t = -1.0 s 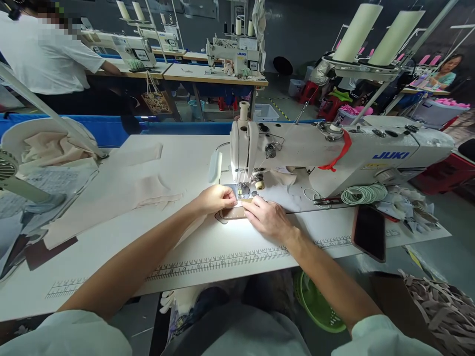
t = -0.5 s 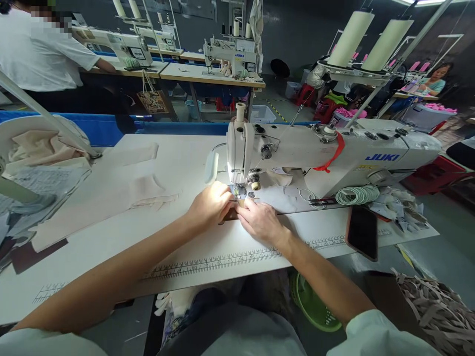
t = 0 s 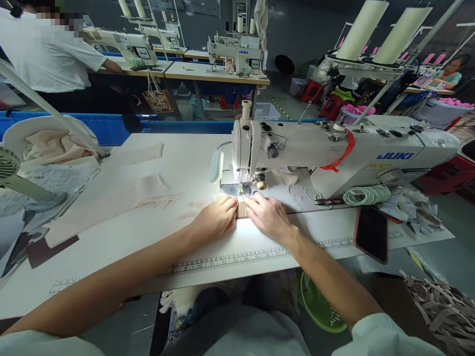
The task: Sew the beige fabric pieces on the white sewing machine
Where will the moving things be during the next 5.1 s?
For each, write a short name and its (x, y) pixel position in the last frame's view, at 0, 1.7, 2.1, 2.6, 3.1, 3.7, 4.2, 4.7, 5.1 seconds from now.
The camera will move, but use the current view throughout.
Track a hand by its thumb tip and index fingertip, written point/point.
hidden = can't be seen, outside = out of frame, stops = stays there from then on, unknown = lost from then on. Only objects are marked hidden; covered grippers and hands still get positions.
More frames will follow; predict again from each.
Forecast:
beige fabric panel: (150, 194) (150, 194) (150, 194) (150, 194) (150, 194) (144, 203) (143, 224) (166, 211) (166, 209)
small beige fabric strip: (240, 205) (242, 198) (230, 196) (226, 209) (230, 205) hidden hidden hidden hidden
left hand: (233, 214)/(240, 208) (234, 200)/(238, 199) (215, 194)/(213, 203) (213, 218)/(207, 228) (180, 215)/(176, 226) (173, 190)/(176, 196) (186, 209)/(186, 215) (235, 201)/(229, 205) (239, 204)/(232, 207)
right hand: (248, 207)/(243, 202) (257, 187)/(260, 197) (251, 196)/(251, 205) (234, 212)/(237, 217) (237, 208)/(233, 211) (247, 203)/(244, 207) (245, 213)/(244, 214) (234, 215)/(236, 210) (246, 211)/(248, 215)

